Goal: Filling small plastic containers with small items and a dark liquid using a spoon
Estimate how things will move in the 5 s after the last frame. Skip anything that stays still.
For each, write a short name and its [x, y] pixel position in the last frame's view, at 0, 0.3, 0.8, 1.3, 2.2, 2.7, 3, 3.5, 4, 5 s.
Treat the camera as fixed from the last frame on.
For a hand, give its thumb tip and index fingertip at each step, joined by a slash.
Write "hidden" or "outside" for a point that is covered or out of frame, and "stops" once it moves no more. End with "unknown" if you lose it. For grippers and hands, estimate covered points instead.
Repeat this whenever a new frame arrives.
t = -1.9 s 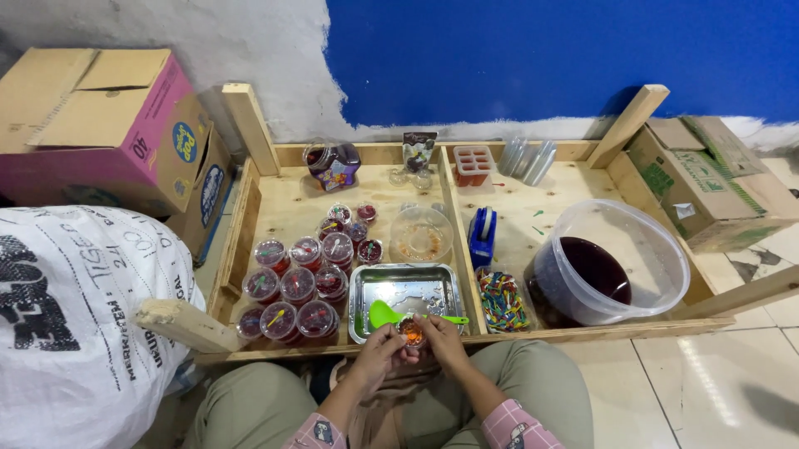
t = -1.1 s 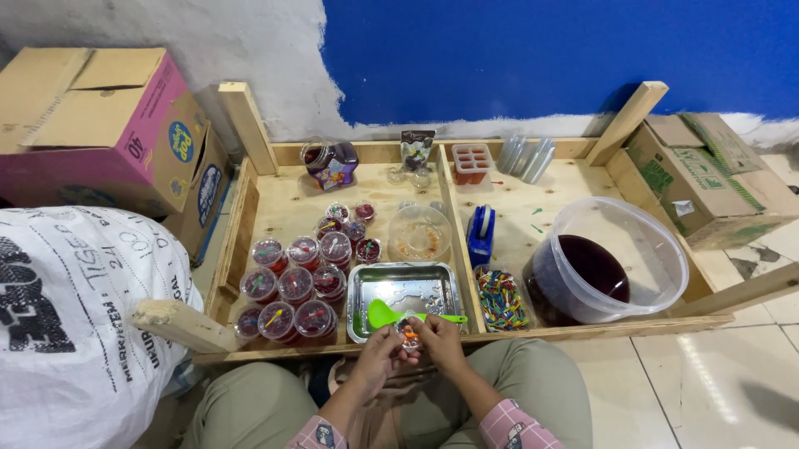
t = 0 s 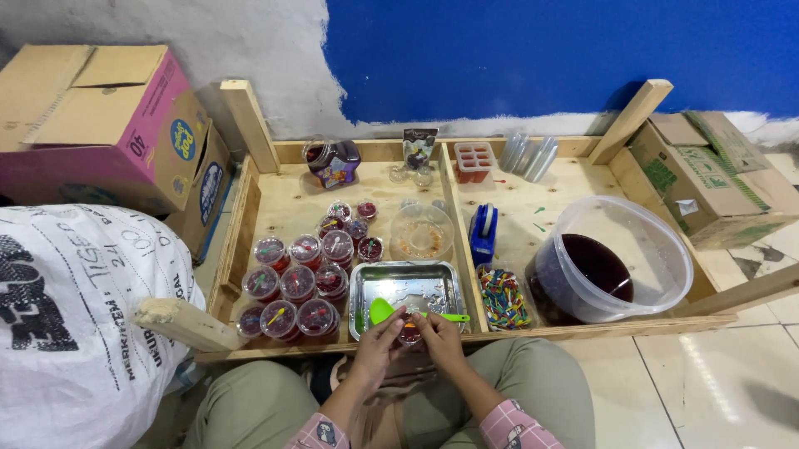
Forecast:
right hand: [416, 317]/[428, 338] [414, 319]/[424, 340] [418, 316]/[403, 314] [412, 320]/[404, 321] [417, 331]/[407, 298] [436, 299]/[435, 286] [501, 294]/[497, 293] [506, 309]/[511, 308] [509, 294]/[509, 297] [417, 316]/[409, 308]

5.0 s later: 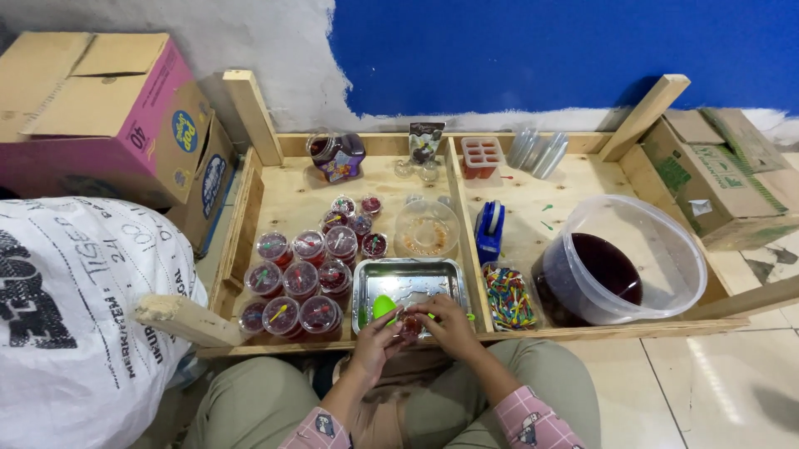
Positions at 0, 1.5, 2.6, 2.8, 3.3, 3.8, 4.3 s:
right hand: [418, 319]/[410, 310] [476, 255]/[478, 255] [495, 247]/[494, 249] [493, 252]/[496, 255] [490, 260]/[489, 267] [490, 264]/[489, 271] [437, 277]/[439, 282]

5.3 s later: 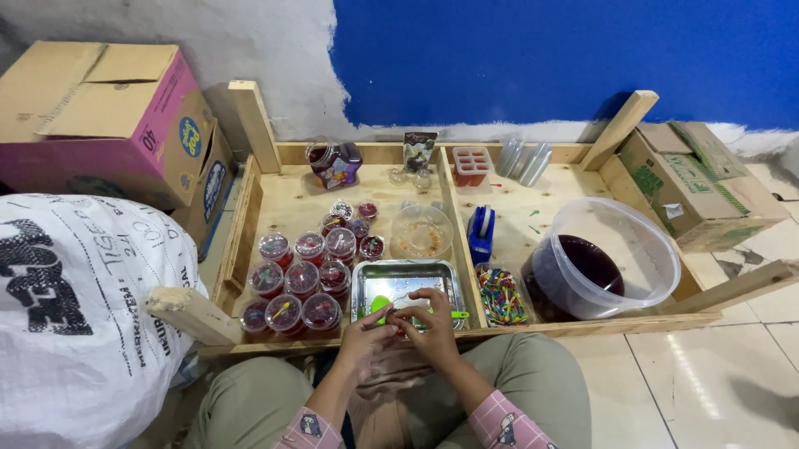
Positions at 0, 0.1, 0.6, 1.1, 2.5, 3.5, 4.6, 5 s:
small clear cup of dark liquid with lid: [398, 327] [398, 325] [396, 319] [393, 316] [368, 202] [362, 207] stops
small clear plastic cup: [437, 205] [437, 205] [437, 205] [437, 205] [437, 205] [437, 205] [416, 244] [402, 295]
left hand: [393, 330]/[389, 306] [394, 330]/[390, 306] [387, 317]/[391, 307] [383, 308]/[386, 302] [379, 271]/[396, 261] [381, 285]/[396, 276] [391, 284]/[392, 275] [396, 309]/[397, 301]
right hand: [395, 323]/[399, 319] [397, 323]/[398, 300] [396, 317]/[391, 303] [398, 310]/[391, 305] [379, 203]/[382, 201] [451, 210]/[438, 200] [423, 249]/[420, 246] [413, 297]/[407, 289]

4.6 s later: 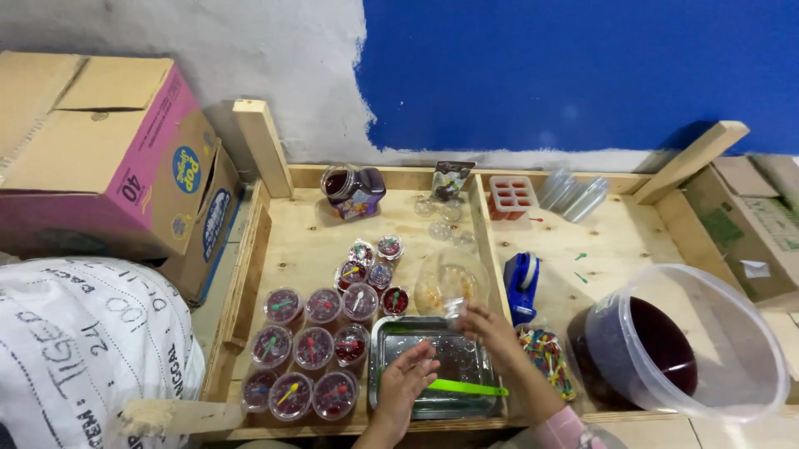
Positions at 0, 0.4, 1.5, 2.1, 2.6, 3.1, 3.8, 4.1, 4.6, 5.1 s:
green plastic ladle: [449, 385] [449, 385] [449, 385] [449, 385] [449, 385] [451, 392] [625, 345] [784, 376] [739, 373] [705, 370]
small clear plastic cup: [457, 308] [440, 376] [425, 407] [405, 413] [424, 413] [407, 412] [414, 417] [426, 418] stops
left hand: [428, 363]/[428, 346] [435, 402]/[435, 386] [429, 435]/[426, 430] [432, 430]/[422, 430] [434, 437]/[415, 432] [434, 437]/[404, 390] [439, 436]/[422, 409] [423, 417]/[432, 394] [406, 419]/[432, 394] [412, 420]/[434, 395]
right hand: [465, 316]/[460, 307] [453, 382]/[445, 365] [435, 425]/[431, 386] [481, 284]/[471, 283] [461, 361]/[466, 349] [473, 389]/[474, 374] [647, 376]/[638, 354] [788, 382]/[781, 373] [654, 369]/[658, 351] [715, 336]/[697, 344]

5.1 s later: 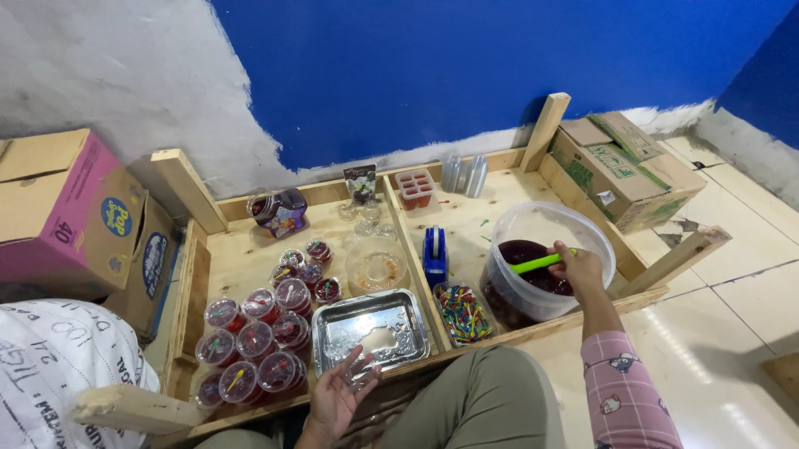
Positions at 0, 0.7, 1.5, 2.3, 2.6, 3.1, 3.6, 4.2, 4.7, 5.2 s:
green plastic ladle: [539, 262] [539, 272] [543, 259] [543, 251] [538, 267] [549, 269] [564, 266] [545, 251] [425, 307] [382, 343]
small clear plastic cup: [358, 370] [362, 371] [361, 368] [359, 371] [360, 370] [358, 370] [357, 371] [356, 367] [359, 362] [363, 355]
left hand: [340, 368]/[359, 348] [347, 365]/[362, 350] [347, 362]/[361, 348] [345, 364]/[358, 347] [344, 364]/[357, 348] [341, 363]/[354, 348] [341, 364]/[352, 349] [339, 360]/[352, 346] [339, 352]/[352, 341] [345, 343]/[358, 330]
right hand: [558, 243]/[551, 254] [532, 278]/[535, 278] [539, 265]/[536, 256] [555, 246]/[552, 241] [538, 268]/[536, 266] [567, 243]/[562, 255] [619, 246]/[604, 253] [614, 225]/[599, 231] [500, 251]/[488, 260] [456, 281]/[445, 287]

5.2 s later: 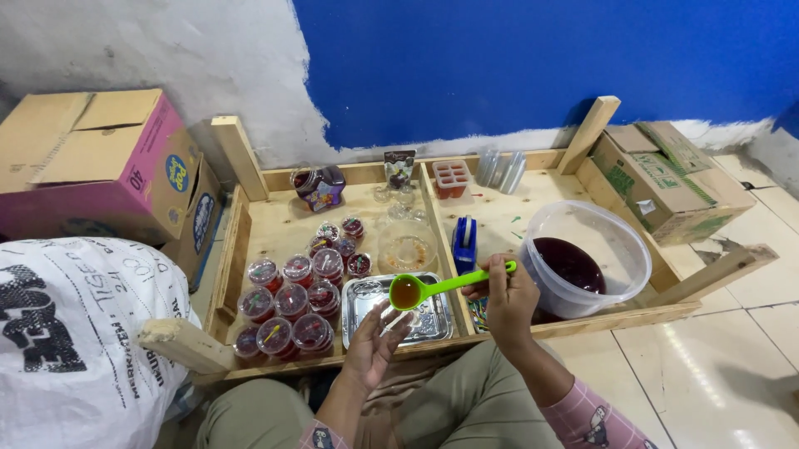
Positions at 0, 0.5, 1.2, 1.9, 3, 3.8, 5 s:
green plastic ladle: [447, 284] [437, 296] [409, 330] [591, 240] [611, 254] [455, 297] [434, 319]
right hand: [496, 260]/[484, 265] [472, 301]/[469, 297] [425, 401]/[428, 386] [610, 245]/[611, 242] [679, 245]/[669, 248] [511, 273]/[498, 277] [461, 379]/[466, 367]

